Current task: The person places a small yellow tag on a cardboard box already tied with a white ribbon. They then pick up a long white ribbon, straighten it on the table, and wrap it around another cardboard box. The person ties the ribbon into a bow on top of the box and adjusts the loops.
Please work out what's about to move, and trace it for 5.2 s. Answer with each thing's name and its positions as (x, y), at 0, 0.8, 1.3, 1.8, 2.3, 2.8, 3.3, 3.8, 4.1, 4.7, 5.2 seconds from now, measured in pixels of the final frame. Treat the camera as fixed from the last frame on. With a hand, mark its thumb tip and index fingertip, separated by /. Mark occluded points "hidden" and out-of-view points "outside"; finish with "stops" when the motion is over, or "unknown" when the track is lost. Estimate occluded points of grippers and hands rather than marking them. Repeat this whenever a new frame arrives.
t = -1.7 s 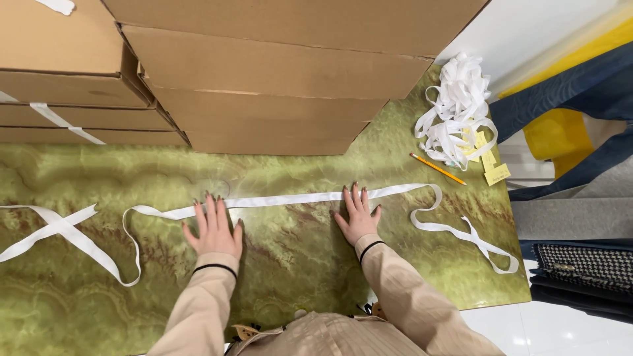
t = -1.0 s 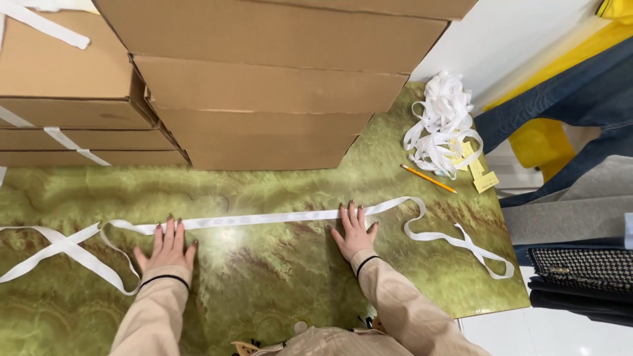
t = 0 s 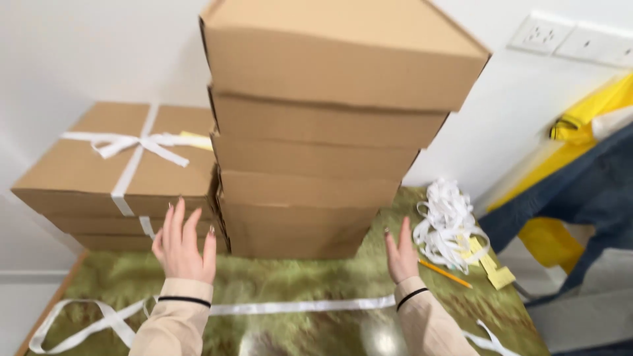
brown cardboard box: (341, 49) (341, 49) (348, 44) (346, 46) (362, 66) (375, 116) (398, 229) outside outside (318, 328) (313, 327)
left hand: (210, 233)/(199, 212) outside outside outside (222, 2)/(237, 8) (196, 82)/(218, 47) (192, 339)/(214, 216) outside outside (241, 346)/(235, 320) (188, 328)/(191, 333)
right hand: (388, 233)/(405, 217) outside outside/(460, 11) (475, 17)/(459, 21) (508, 41)/(487, 39) (572, 132)/(547, 116) outside/(609, 238) outside outside/(458, 336) (402, 342)/(400, 308) (357, 311)/(362, 289)

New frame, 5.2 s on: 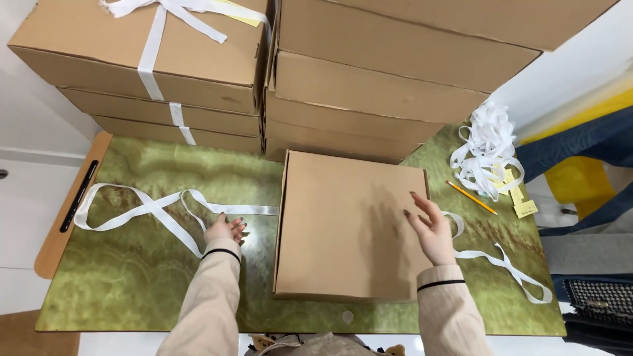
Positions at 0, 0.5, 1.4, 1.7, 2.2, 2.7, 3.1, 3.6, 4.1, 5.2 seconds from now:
long white ribbon: (242, 210) (250, 208) (261, 199) (284, 192) (358, 185) (426, 199) (435, 209) (482, 207) (439, 215) (475, 211)
left hand: (224, 214)/(227, 219) (230, 204)/(229, 208) (248, 210)/(242, 205) (281, 202)/(282, 183) (306, 193)/(313, 181) (349, 201)/(340, 186) (372, 215)/(358, 213) (392, 224)/(384, 224) (397, 224)/(393, 215) (424, 218)/(421, 195)
right hand: (406, 214)/(413, 195) (392, 210)/(394, 198) (337, 214)/(330, 193) (282, 217)/(278, 186) (414, 158)/(383, 167) (555, 188)/(514, 191) (604, 186)/(571, 191) (535, 217)/(544, 209) (439, 217)/(442, 213) (548, 161)/(553, 159)

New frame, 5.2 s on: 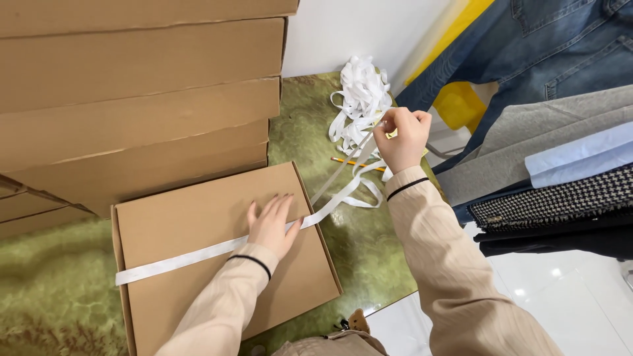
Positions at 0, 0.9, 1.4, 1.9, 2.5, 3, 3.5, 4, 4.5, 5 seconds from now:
long white ribbon: (312, 220) (234, 203) (198, 246) (235, 238) (233, 239) (228, 240) (253, 261) (289, 278) (302, 285) (304, 320)
brown cardboard box: (226, 255) (226, 255) (226, 255) (226, 255) (237, 255) (235, 257) (264, 275) (280, 277) stops
left hand: (301, 220)/(292, 196) (174, 183)/(198, 189) outside (27, 334)/outside (141, 280)/(140, 287) (141, 282)/(135, 299) (170, 310)/(167, 326) outside outside outside
right hand: (385, 125)/(384, 123) (298, 143)/(300, 114) (278, 196)/(278, 186) (324, 204)/(325, 189) (319, 219)/(324, 220) (317, 216)/(324, 225) (342, 236)/(350, 247) (371, 227)/(377, 230) (288, 170)/(298, 169) (253, 153)/(239, 143)

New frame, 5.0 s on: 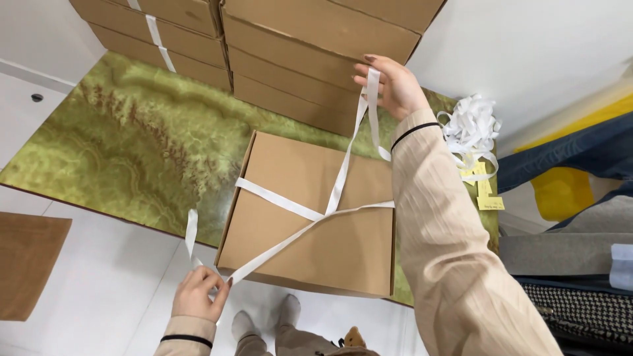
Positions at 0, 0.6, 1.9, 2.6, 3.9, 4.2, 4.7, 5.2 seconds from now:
long white ribbon: (324, 217) (329, 210) (318, 218) (325, 209) (334, 188) (332, 186) (334, 199) (337, 207)
brown cardboard box: (315, 213) (315, 213) (315, 213) (305, 210) (314, 214) (319, 215) (330, 222) (329, 227)
left hand: (228, 282)/(220, 292) (241, 289)/(233, 300) (262, 311)/(254, 310) (314, 193)/(323, 186) (326, 153)/(322, 150) (316, 148)/(309, 147) (289, 176)/(281, 178) (295, 172)/(283, 169)
right hand: (372, 60)/(365, 56) (337, 47)/(344, 42) (291, 259)/(289, 264) (307, 257)/(302, 261) (322, 244)/(317, 253) (335, 243)/(331, 250) (385, 231)/(384, 238) (403, 267)/(403, 272)

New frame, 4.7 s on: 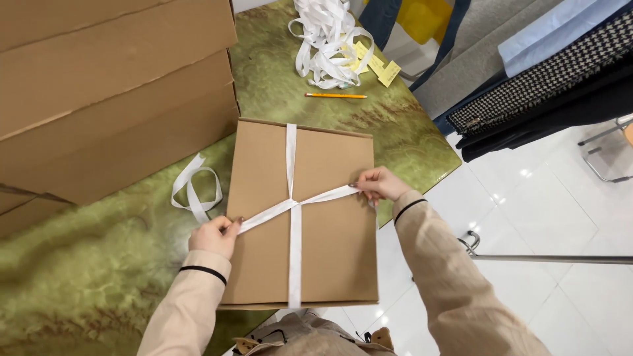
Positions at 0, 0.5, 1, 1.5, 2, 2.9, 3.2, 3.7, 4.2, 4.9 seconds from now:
long white ribbon: (295, 204) (303, 207) (306, 205) (308, 205) (309, 206) (311, 206) (313, 208) (316, 183) (313, 204) (296, 217)
brown cardboard box: (302, 213) (311, 219) (309, 217) (310, 218) (311, 219) (315, 221) (317, 226) (328, 153) (339, 226) (312, 225)
left hand: (239, 225)/(233, 233) (239, 216)/(225, 225) (226, 205)/(219, 217) (230, 196)/(225, 205) (232, 198)/(223, 207) (243, 180)/(241, 197) (251, 177)/(245, 197) (207, 153)/(206, 150) (199, 216)/(200, 184) (236, 223)/(211, 213)
right hand: (356, 187)/(359, 193) (390, 199)/(392, 203) (386, 194)/(389, 199) (375, 194)/(378, 197) (375, 196)/(379, 200) (368, 182)/(371, 196) (368, 180)/(371, 194) (442, 132)/(412, 131) (438, 207)/(428, 188) (388, 213)/(394, 199)

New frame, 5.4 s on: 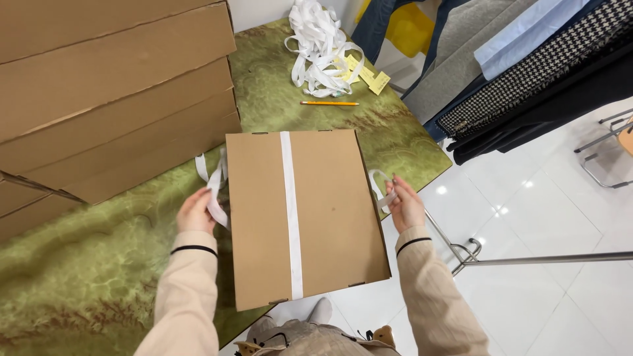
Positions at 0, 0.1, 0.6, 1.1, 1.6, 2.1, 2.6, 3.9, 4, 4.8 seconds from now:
long white ribbon: (292, 213) (291, 212) (292, 216) (293, 215) (293, 212) (271, 193) (300, 196) (304, 208) stops
left hand: (211, 191)/(203, 188) (202, 185)/(198, 179) (161, 160)/(161, 139) (183, 114)/(193, 92) (308, 120)/(304, 85) (372, 203)/(385, 163) (288, 187)/(292, 188) (298, 215)/(299, 218) (291, 216)/(292, 220) (305, 215)/(304, 199)
right hand: (395, 186)/(396, 177) (398, 180)/(399, 170) (425, 145)/(424, 135) (369, 87)/(362, 68) (259, 188)/(260, 166) (288, 162)/(286, 163) (326, 181)/(326, 186) (313, 194)/(311, 197) (328, 184)/(322, 184) (313, 182)/(303, 194)

